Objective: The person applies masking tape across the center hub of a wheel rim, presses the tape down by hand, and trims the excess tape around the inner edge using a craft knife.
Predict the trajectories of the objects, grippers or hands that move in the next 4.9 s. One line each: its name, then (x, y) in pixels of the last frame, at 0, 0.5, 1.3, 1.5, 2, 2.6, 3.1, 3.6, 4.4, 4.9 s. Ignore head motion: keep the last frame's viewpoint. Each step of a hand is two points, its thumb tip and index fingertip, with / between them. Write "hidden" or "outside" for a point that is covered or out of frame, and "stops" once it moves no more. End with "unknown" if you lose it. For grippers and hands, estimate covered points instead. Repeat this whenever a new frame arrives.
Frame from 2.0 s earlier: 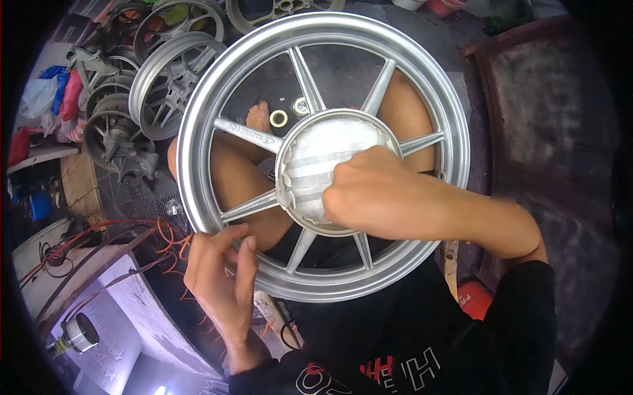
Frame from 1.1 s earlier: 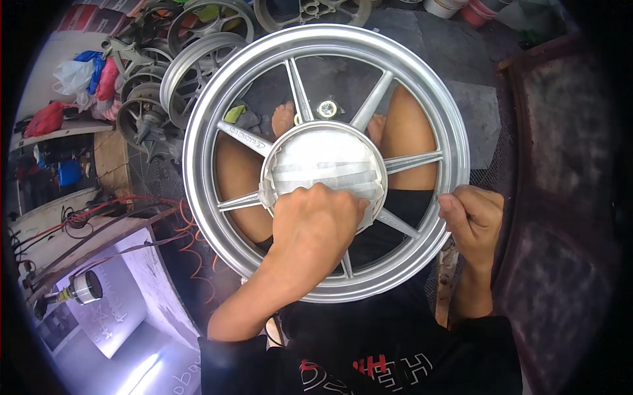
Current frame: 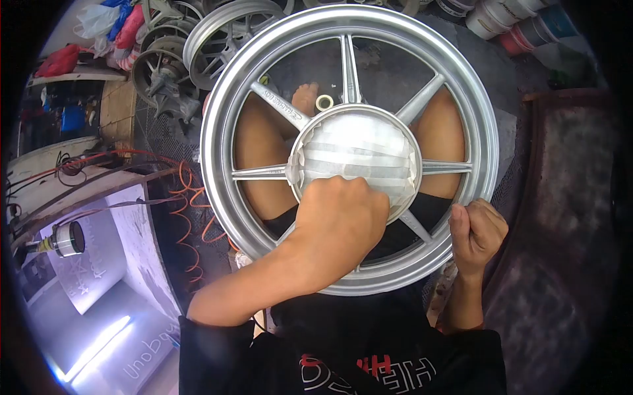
silver spoked wheel rim: (351, 153) (346, 151) (358, 142) (354, 144) (337, 153) (315, 165) (318, 162) (349, 155) stops
roll of masking tape: (324, 103) (324, 103) (324, 103) (324, 103) (324, 103) (324, 103) hidden hidden (446, 155) (412, 161)
left hand: (376, 213)/(358, 217) (360, 216)/(351, 218) (259, 144)/(246, 157) (198, 142)/(175, 124) (178, 161)/(189, 161) (165, 177)/(182, 177) (177, 168)/(187, 172) (192, 150)/(194, 138) (483, 303)/(559, 267) (416, 229)/(438, 215)
right hand: (449, 202)/(460, 224) (450, 199)/(463, 226) (543, 175)/(531, 169) (473, 147)/(467, 148) (446, 151)/(446, 154) (339, 93)/(339, 93) (345, 107)/(346, 105) (401, 144)/(398, 142) (505, 269)/(504, 255) (425, 260)/(454, 265)

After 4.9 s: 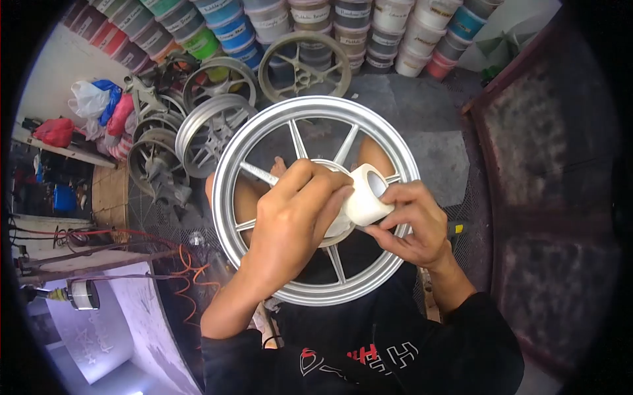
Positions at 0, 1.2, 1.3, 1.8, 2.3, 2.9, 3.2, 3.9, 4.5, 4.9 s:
roll of masking tape: (368, 196) (386, 252) (385, 251) (374, 236) (329, 250) (294, 239) (419, 154) hidden hidden hidden
strip of masking tape: hidden (324, 245) (321, 245) hidden hidden hidden (284, 229) (296, 220) (304, 206) (313, 207)
left hand: (341, 196)/(343, 182) (300, 250)/(294, 251) (296, 253)/(290, 252) (274, 238)/(249, 207) (335, 245)/(329, 235) (333, 225)/(327, 233) (289, 233)/(273, 209) (283, 230)/(299, 209) (293, 220)/(299, 191) (286, 216)/(281, 203)
right hand: (369, 229)/(383, 219) (361, 255)/(361, 227) (358, 256)/(361, 227) (351, 244)/(350, 222) (356, 248)/(356, 232) (375, 246)/(376, 231) (442, 156)/(456, 147) (428, 132)/(428, 129) (328, 207)/(330, 194) (343, 206)/(345, 197)

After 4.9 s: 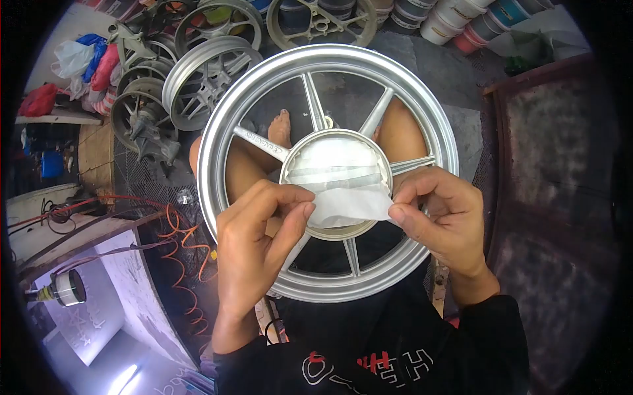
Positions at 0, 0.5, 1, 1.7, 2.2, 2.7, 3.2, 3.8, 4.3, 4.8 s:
silver spoked wheel rim: (330, 175) (330, 175) (330, 175) (330, 175) (330, 175) (334, 170) (332, 171) (332, 170) (297, 188) (278, 199)
strip of masking tape: (349, 206) (348, 209) (345, 217) (348, 221) (348, 220) (359, 217) (368, 221) hidden hidden hidden
left hand: (307, 213)/(301, 193) (308, 212)/(302, 200) (321, 212)/(313, 190) (324, 209)/(329, 192) (319, 196)/(329, 184) (333, 192)/(343, 186) (339, 213)/(339, 210) (362, 203)/(361, 198) (240, 152)/(223, 143) (196, 134)/(192, 130)
right hand: (392, 213)/(397, 201) (389, 207)/(395, 202) (376, 227)/(375, 216) (371, 233)/(375, 230) (376, 232)/(380, 227) (416, 200)/(423, 193) (427, 193)/(436, 191) (433, 192)/(440, 193) (418, 131)/(418, 132) (408, 146)/(408, 149)

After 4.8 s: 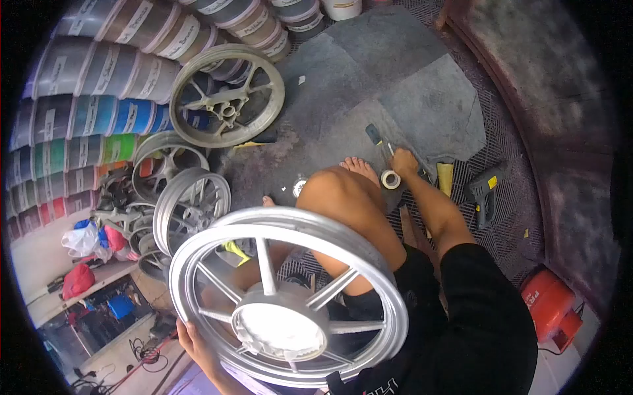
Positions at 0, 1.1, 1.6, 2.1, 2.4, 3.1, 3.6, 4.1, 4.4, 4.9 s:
silver spoked wheel rim: (286, 300) (287, 305) (308, 277) stops
craft knife: (393, 152) (292, 263) (285, 352) (270, 337) (269, 335) (265, 333) (272, 345) (291, 350) (300, 353) (281, 349)
left hand: (185, 322)/(185, 310) (224, 361)/(207, 347) stops
right hand: (393, 156)/(396, 156) (317, 217)/(329, 243) (301, 369)/(286, 348) (294, 360)/(276, 337) (299, 355)/(270, 337) (296, 361)/(266, 337) (300, 365)/(278, 345) (324, 362)/(298, 351) (329, 362)/(304, 352) (317, 358)/(281, 348)

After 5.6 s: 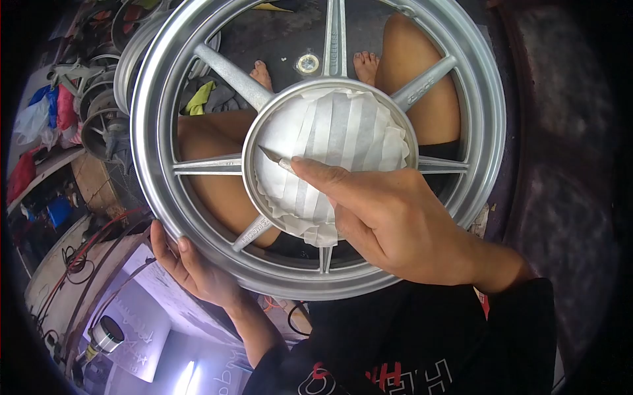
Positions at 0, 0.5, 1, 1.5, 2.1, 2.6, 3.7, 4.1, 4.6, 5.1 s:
silver spoked wheel rim: (321, 141) (320, 141) (322, 142) (321, 137) (345, 151) (319, 135) stops
craft knife: (288, 165) (278, 171) (312, 220) (349, 217) (540, 115) (330, 142) (301, 195) (295, 193) (294, 176) (294, 176)
left hand: (177, 243)/(154, 221) (176, 242)/(154, 221) (178, 244)/(155, 223) (176, 237)/(150, 213) (115, 143)/(106, 82) (204, 253)/(169, 236) (198, 250)/(169, 234) stops
right hand: (329, 222)/(308, 162) (327, 233)/(292, 168) (373, 240)/(329, 218) (414, 224)/(374, 210) (537, 145)/(534, 97) (403, 129)/(356, 116) (344, 190)/(333, 183) (342, 182)/(334, 176) (328, 181)/(330, 169) (339, 190)/(333, 170)

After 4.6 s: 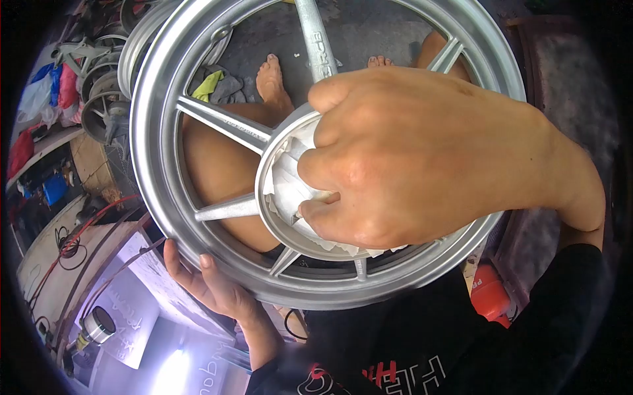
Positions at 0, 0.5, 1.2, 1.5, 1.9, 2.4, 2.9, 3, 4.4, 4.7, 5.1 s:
craft knife: (316, 203) (318, 206) (317, 206) (304, 202) (305, 199) (303, 203) (301, 201) (302, 202) (317, 188) (319, 196) (325, 166)
right hand: (351, 212)/(355, 202) (362, 224)/(360, 205) (369, 216)/(364, 196) (364, 184)/(354, 175) (366, 209)/(361, 190) (353, 207)/(344, 195) (370, 204)/(361, 187) (367, 207)/(361, 191) (357, 197)/(332, 182) (362, 214)/(344, 201) (357, 196)/(346, 174)

